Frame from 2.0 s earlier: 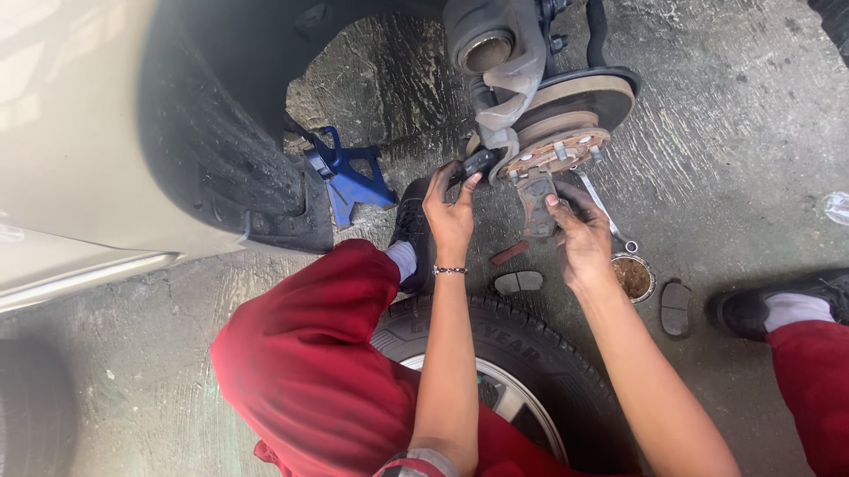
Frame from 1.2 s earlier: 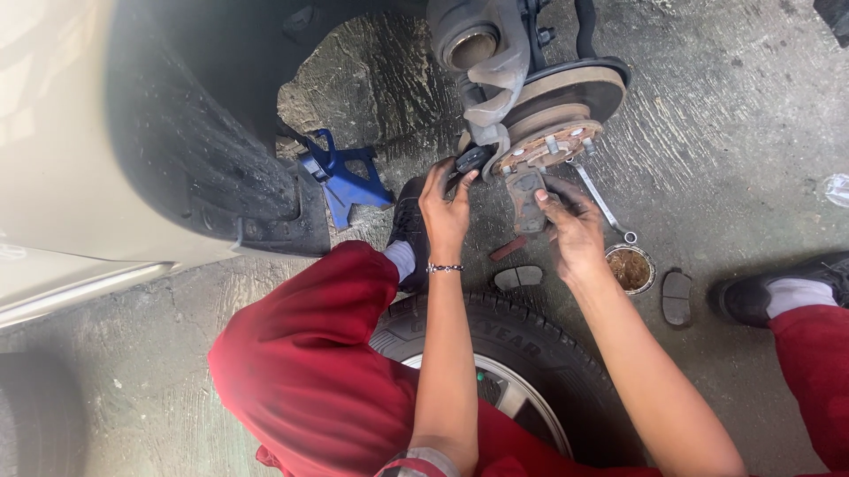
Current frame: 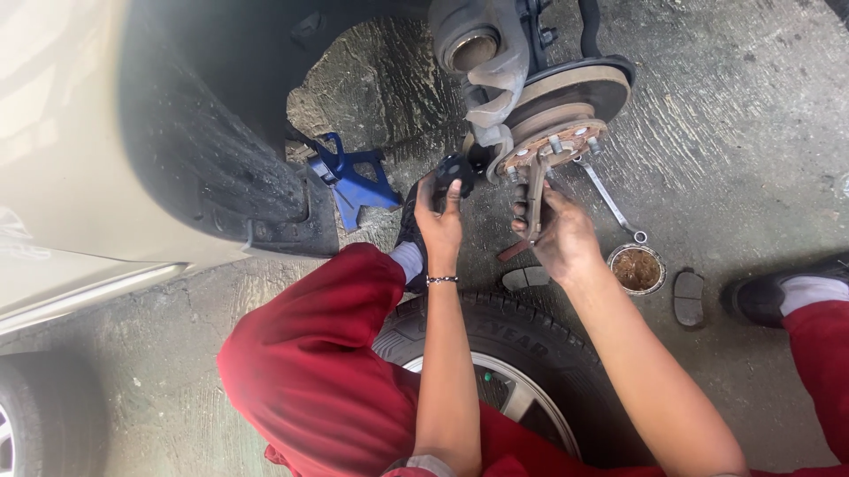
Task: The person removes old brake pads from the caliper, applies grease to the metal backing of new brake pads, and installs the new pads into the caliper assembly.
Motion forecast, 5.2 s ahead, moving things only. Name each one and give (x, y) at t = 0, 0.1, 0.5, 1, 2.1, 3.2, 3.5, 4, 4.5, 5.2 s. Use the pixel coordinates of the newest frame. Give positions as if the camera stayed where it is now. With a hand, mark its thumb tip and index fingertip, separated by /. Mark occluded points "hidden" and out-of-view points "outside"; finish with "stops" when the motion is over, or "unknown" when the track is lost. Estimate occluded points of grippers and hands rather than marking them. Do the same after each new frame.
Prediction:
black new brake pad: (454, 176) (445, 180) (411, 184) (427, 184) (439, 173) (480, 224) (487, 236) (470, 210) (465, 175) (471, 168)
rusty old brake pad: (535, 199) (530, 201) (466, 195) (479, 202) (499, 210) (513, 211) (501, 212) (525, 204) (535, 206) (533, 203)
left hand: (458, 180)/(442, 171) (447, 184)/(433, 175) (405, 191)/(397, 176) (431, 184)/(423, 173) (433, 171)/(431, 158) (477, 238)/(478, 215) (484, 239)/(452, 182) (469, 213)/(455, 201) (473, 179)/(454, 158) (474, 170)/(455, 153)
right hand: (547, 185)/(524, 176) (544, 190)/(519, 182) (478, 208)/(463, 196) (478, 220)/(471, 213) (504, 219)/(494, 221) (516, 217)/(497, 216) (512, 215)/(490, 211) (528, 218)/(509, 199) (543, 222)/(531, 210) (548, 209)/(531, 198)

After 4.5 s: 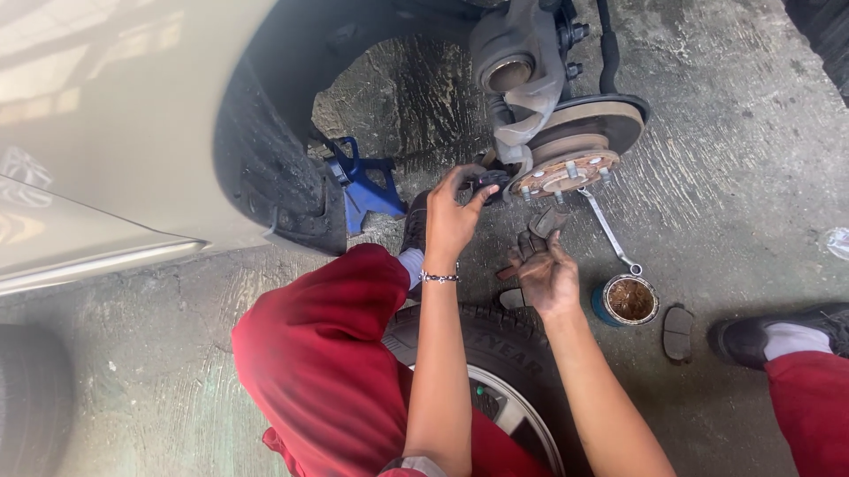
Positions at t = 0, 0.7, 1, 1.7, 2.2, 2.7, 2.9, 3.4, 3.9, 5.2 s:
black new brake pad: (487, 184) (493, 178) (490, 197) (565, 231) (598, 248) (562, 268) (550, 268) (542, 267) (534, 265) (533, 270)
rusty old brake pad: (548, 221) (558, 213) (574, 208) (693, 222) (702, 219) (657, 231) (635, 232) (593, 252) (566, 252) (565, 257)
thin metal brake pad shim: hidden hidden hidden hidden hidden hidden hidden (584, 252) (600, 257) (616, 250)
left hand: (495, 189)/(478, 167) (496, 181)/(479, 163) (484, 181)/(474, 169) (556, 196)/(557, 188) (633, 206)/(630, 205) (590, 231)/(590, 242) (570, 234)/(573, 237) (550, 234)/(556, 236) (533, 232)/(525, 242) (527, 230)/(540, 246)
right hand: (554, 237)/(543, 225) (561, 224)/(545, 213) (574, 212)/(556, 202) (638, 210)/(620, 207) (641, 219)/(638, 216) (597, 247)/(602, 234) (583, 244)/(586, 227) (591, 232)/(590, 235) (612, 234)/(601, 240) (637, 230)/(610, 225)

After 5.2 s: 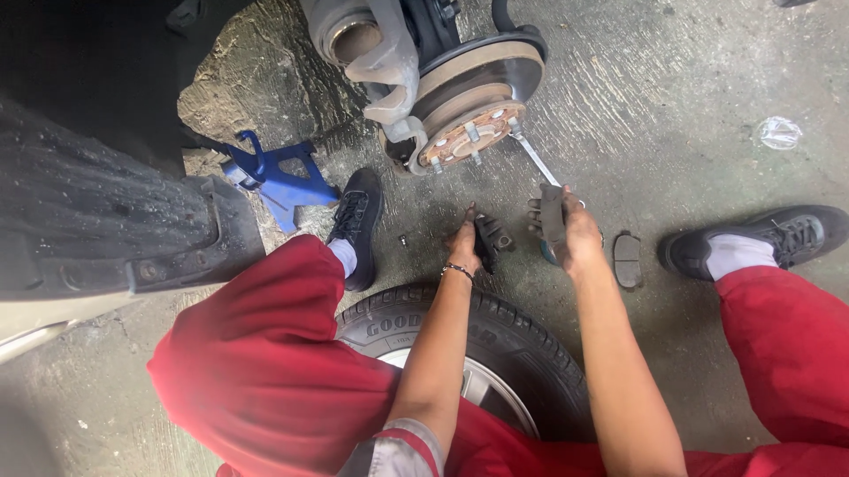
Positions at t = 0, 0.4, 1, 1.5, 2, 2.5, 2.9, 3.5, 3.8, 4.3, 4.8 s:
black new brake pad: (484, 244) (487, 232) (463, 216) (441, 220) (444, 225) (446, 232) stops
rusty old brake pad: (497, 236) (478, 220) stops
thin metal brake pad shim: (552, 216) (568, 212) (568, 208) (554, 207) (538, 197) (494, 216) stops
left hand: (471, 203)/(487, 217) (468, 208)/(481, 208) (435, 204)/(442, 201) (414, 212)/(419, 206) (416, 215)/(423, 209) (419, 224)/(425, 218) stops
right hand: (570, 191)/(541, 189) (587, 187)/(559, 184) (589, 185)/(563, 182) (568, 185)/(548, 181) (520, 190)/(519, 190) (487, 229)/(496, 209) (486, 230)/(502, 210) stops

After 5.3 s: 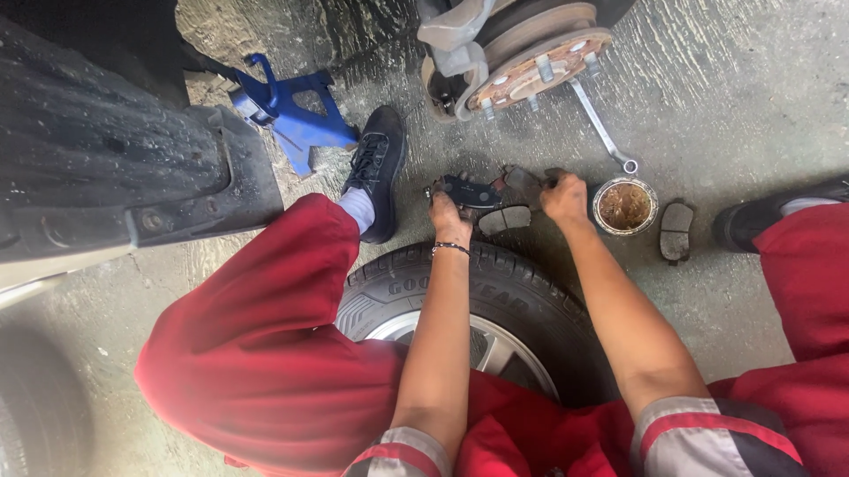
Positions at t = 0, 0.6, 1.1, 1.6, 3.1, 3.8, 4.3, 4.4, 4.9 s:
black new brake pad: (470, 193) (473, 191) (471, 193) (485, 193) (487, 190) (548, 160) (609, 164) (632, 162) (706, 158)
thin metal brake pad shim: (533, 183) (525, 179) (529, 180) (549, 175) (607, 123) (592, 128) (640, 98) (679, 82) (842, 109)
left hand: (437, 181)/(445, 175) (438, 177)/(447, 170) (437, 180)/(446, 175) (451, 175)/(467, 169) (459, 169)/(467, 176) (523, 179)/(530, 173) (597, 196)/(599, 171) (619, 196)/(621, 165) (694, 186)/(699, 125)
right hand: (545, 190)/(549, 175) (522, 199)/(540, 169) (530, 199)/(546, 172) (547, 198)/(554, 169) (590, 128)/(613, 119) (596, 128)/(581, 133) (652, 106)/(629, 112) (685, 95)/(666, 98) (824, 147)/(834, 124)

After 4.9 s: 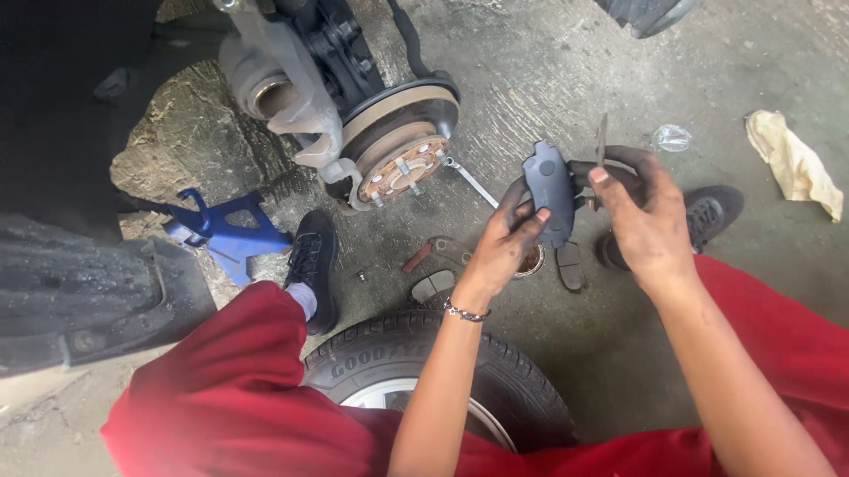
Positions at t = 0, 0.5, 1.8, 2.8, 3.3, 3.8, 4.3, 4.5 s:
black new brake pad: (549, 193) (521, 172) (506, 180) (513, 199) (523, 226) (517, 191) (541, 220) (552, 220)
thin metal brake pad shim: (601, 148) (556, 172) (514, 180) (500, 205) (518, 222) (527, 198) (545, 224) (556, 224)
left hand: (546, 215)/(539, 172) (507, 208)/(506, 157) (508, 186)/(495, 160) (484, 216)/(511, 169) (498, 242)/(510, 186) (510, 211)/(492, 161) (442, 272)/(429, 239) (441, 297)/(423, 262)
right hand: (597, 173)/(606, 158) (548, 201)/(577, 159) (532, 208)/(537, 166) (525, 234)/(543, 190) (532, 254)/(551, 217) (555, 190)/(541, 184) (553, 212)/(550, 219) (564, 213)/(558, 220)

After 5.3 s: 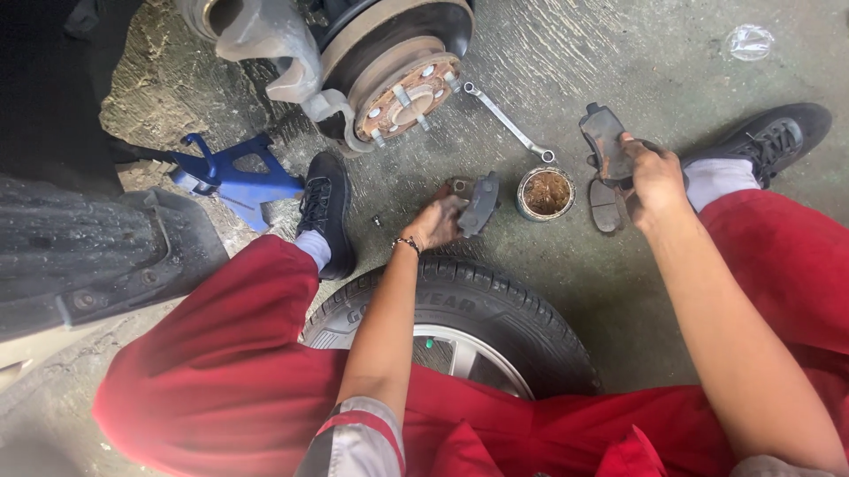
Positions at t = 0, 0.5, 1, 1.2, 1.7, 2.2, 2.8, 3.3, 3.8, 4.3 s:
black new brake pad: (608, 143) (602, 145) (600, 146) (599, 150) (544, 179) (483, 187) (427, 213) (436, 216) (449, 219) (457, 223)
thin metal brake pad shim: (610, 148) (605, 149) (603, 150) (602, 154) (547, 183) hidden hidden hidden hidden hidden
grey new brake pad: (479, 204) (459, 194) (467, 188) (468, 187) (463, 214) (424, 228) (424, 228) hidden hidden hidden
left hand: (460, 196)/(476, 205) (446, 186)/(464, 194) (446, 181)/(474, 191) (466, 197)/(472, 189) (462, 236)/(453, 203) (455, 171)/(475, 176) (402, 194)/(431, 185) (411, 200)/(437, 181) (426, 199)/(455, 189) (429, 201)/(464, 197)
right hand: (626, 137)/(613, 137) (620, 138)/(609, 139) (619, 140)/(609, 141) (617, 143)/(609, 142) (562, 169)/(550, 170) (491, 191)/(500, 186) (454, 196)/(455, 187) (524, 223)/(544, 217) (522, 221)/(535, 208) (523, 219)/(538, 197)

